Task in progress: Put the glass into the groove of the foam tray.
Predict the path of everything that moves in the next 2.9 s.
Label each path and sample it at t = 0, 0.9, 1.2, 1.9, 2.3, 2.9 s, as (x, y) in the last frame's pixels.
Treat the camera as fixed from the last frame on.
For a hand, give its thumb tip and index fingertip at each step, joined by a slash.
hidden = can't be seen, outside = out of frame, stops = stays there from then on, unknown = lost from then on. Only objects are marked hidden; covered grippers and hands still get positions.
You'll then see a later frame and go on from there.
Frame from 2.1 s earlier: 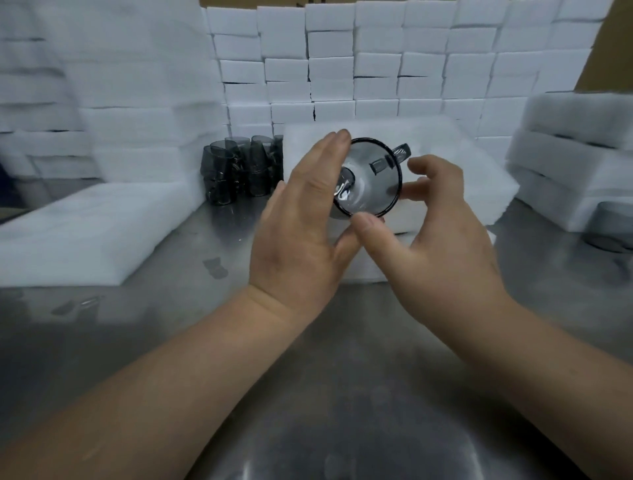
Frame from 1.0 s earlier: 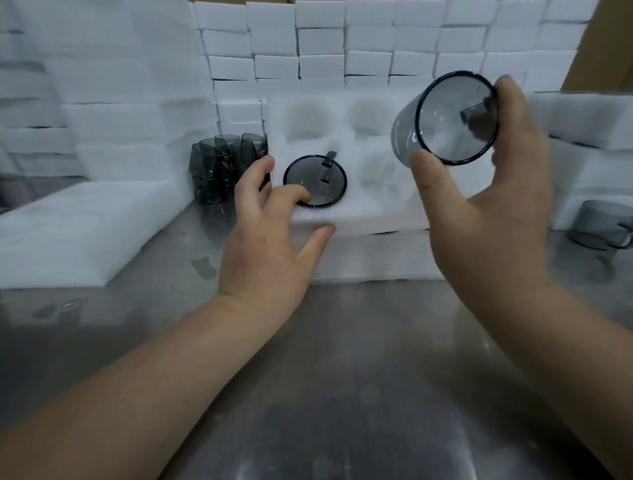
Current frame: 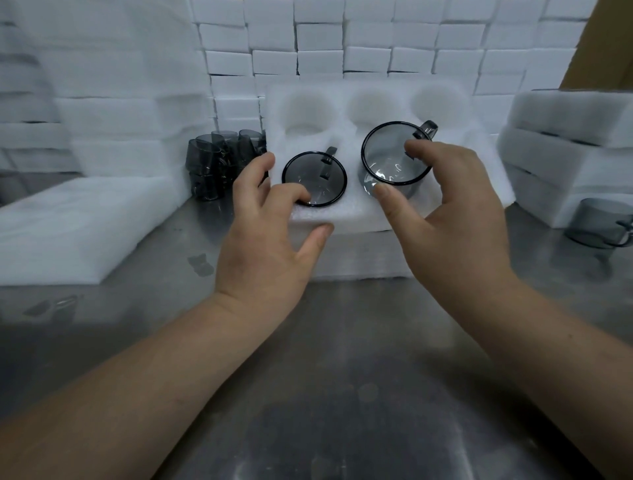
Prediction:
white foam tray with round grooves: (381, 158) (380, 156) (380, 158) (380, 158) (380, 161) (376, 179)
smoky gray glass mug: (395, 157) (393, 158) (392, 158) (383, 174) (377, 171) (368, 167)
left hand: (323, 229)/(306, 204) (322, 227)/(305, 202) (322, 228)/(305, 202) (324, 227)/(306, 200) (322, 225)/(305, 192) (304, 214)/(274, 153)
right hand: (376, 183)/(400, 144) (382, 184)/(415, 116) (391, 181)/(408, 115) (367, 200)/(379, 133) (353, 219)/(360, 151) (358, 219)/(370, 154)

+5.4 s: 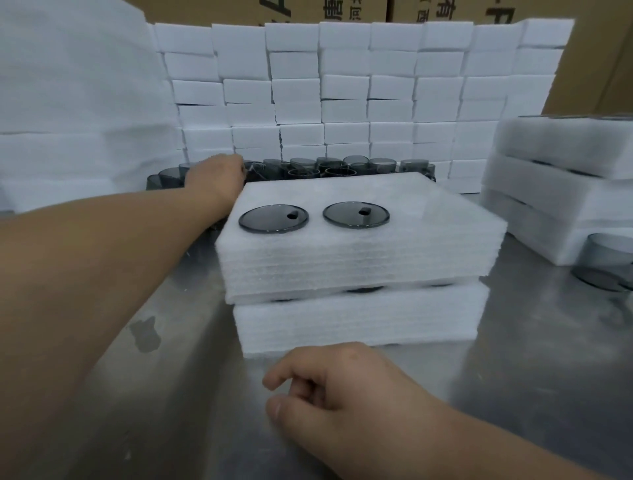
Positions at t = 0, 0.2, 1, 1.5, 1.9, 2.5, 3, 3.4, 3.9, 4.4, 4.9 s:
smoky gray glass mug: (247, 173) (231, 166) (291, 310) (330, 318) (356, 294) (331, 279) (321, 277) (298, 304) (277, 288) (294, 273) (296, 287)
left hand: (236, 168)/(232, 171) (187, 142)/(187, 146) (240, 281)/(266, 287) (263, 289)/(287, 274) (340, 359)/(327, 293) (340, 362)/(304, 270) (338, 350)/(307, 259) (356, 367)/(336, 281) (312, 328)/(320, 288) (297, 343)/(268, 230) (266, 328)/(281, 245)
right hand: (252, 399)/(245, 362) (257, 396)/(252, 373) (360, 327)/(327, 260) (339, 347)/(310, 280) (372, 278)/(340, 275) (365, 267)/(307, 246) (367, 288)/(330, 230) (336, 309)/(333, 240) (379, 276)/(383, 233) (364, 285)/(352, 235) (354, 290)/(350, 234)

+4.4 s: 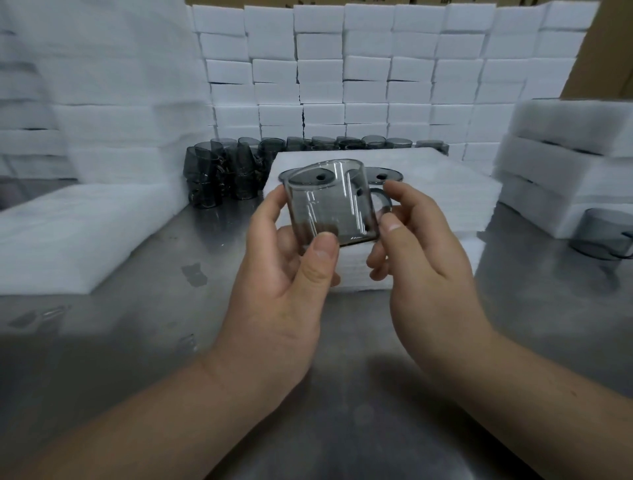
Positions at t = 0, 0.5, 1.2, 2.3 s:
smoky gray glass mug: (330, 204) (332, 213) (336, 224) (309, 200)
left hand: (336, 240)/(309, 176) (315, 228)/(318, 188) (299, 213)/(328, 236) (355, 238)/(270, 148)
right hand: (381, 215)/(374, 178) (374, 215)/(373, 177) (371, 225)/(368, 165) (338, 250)/(339, 176)

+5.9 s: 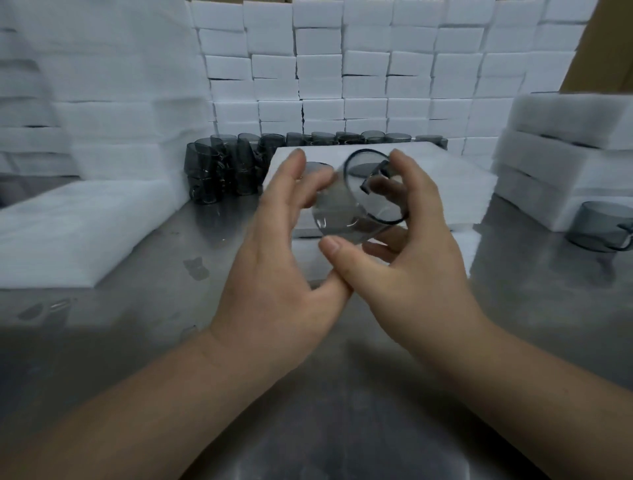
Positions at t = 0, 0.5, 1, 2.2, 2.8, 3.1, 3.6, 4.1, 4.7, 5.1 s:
white foam tray with round grooves: (379, 185) (379, 183) (377, 165) stops
smoky gray glass mug: (313, 168) (307, 171) (306, 178) stops
smoky gray glass mug: (359, 198) (495, 114) (530, 108) (593, 100) (468, 150) (468, 151) (467, 152) (464, 155) (465, 156) (454, 159)
left hand: (362, 257)/(328, 145) (311, 227)/(294, 162) (305, 229)/(298, 200) (315, 227)/(303, 196) (312, 223)/(302, 197) (306, 222)/(300, 198) stops
right hand: (333, 219)/(386, 146) (476, 108)/(546, 66) (516, 114)/(577, 65) outside/(598, 81) (451, 141)/(483, 92) (443, 148)/(479, 97) (429, 154)/(474, 109) (412, 156)/(476, 120) (411, 155)/(477, 104) (472, 119)/(463, 118)

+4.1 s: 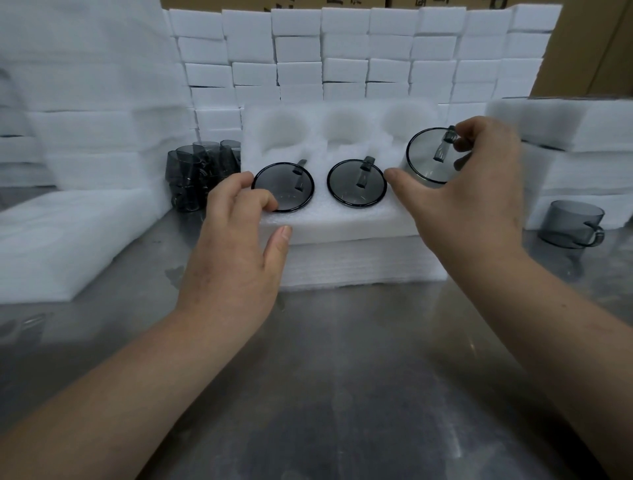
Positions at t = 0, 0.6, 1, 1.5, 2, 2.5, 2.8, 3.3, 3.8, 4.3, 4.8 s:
white foam tray with round grooves: (357, 171) (357, 171) (357, 173) (356, 174) (356, 173) (357, 172) (357, 172) (357, 173) (357, 173) (354, 183) (353, 190)
smoky gray glass mug: (435, 160) (436, 161) (426, 164) (434, 163) (434, 164) (430, 168) (432, 169) (431, 170) (430, 170) (409, 165) (407, 169)
left hand: (288, 226)/(280, 203) (286, 227)/(279, 204) (285, 226)/(279, 203) (285, 225)/(281, 205) (285, 226)/(281, 203) (286, 227)/(281, 202) (285, 226)/(281, 203) (286, 227)/(281, 203) (288, 225)/(282, 197) (290, 232)/(281, 186) (289, 232)/(276, 178)
right hand: (386, 162)/(445, 126) (385, 161)/(446, 112) (439, 127)/(433, 125) (449, 130)/(444, 162) (439, 137)/(426, 150) (425, 123)/(427, 140) (412, 131)/(455, 120) (409, 134)/(457, 126) (410, 135)/(448, 110) (399, 171)/(395, 142) (377, 176)/(385, 146)

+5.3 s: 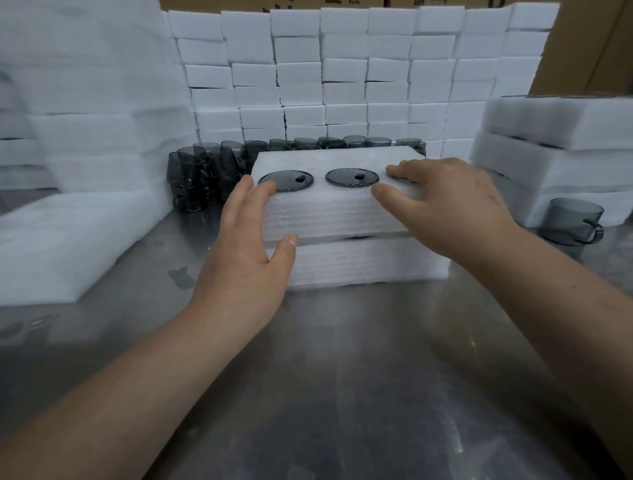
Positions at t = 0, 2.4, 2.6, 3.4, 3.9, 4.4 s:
smoky gray glass mug: hidden hidden (194, 131) (311, 150) (309, 212) (331, 195)
right hand: (373, 181)/(379, 162) (366, 208)/(359, 191) (366, 206)/(361, 189) (439, 156)/(367, 160) (328, 210)/(297, 239) (352, 177)/(311, 209)

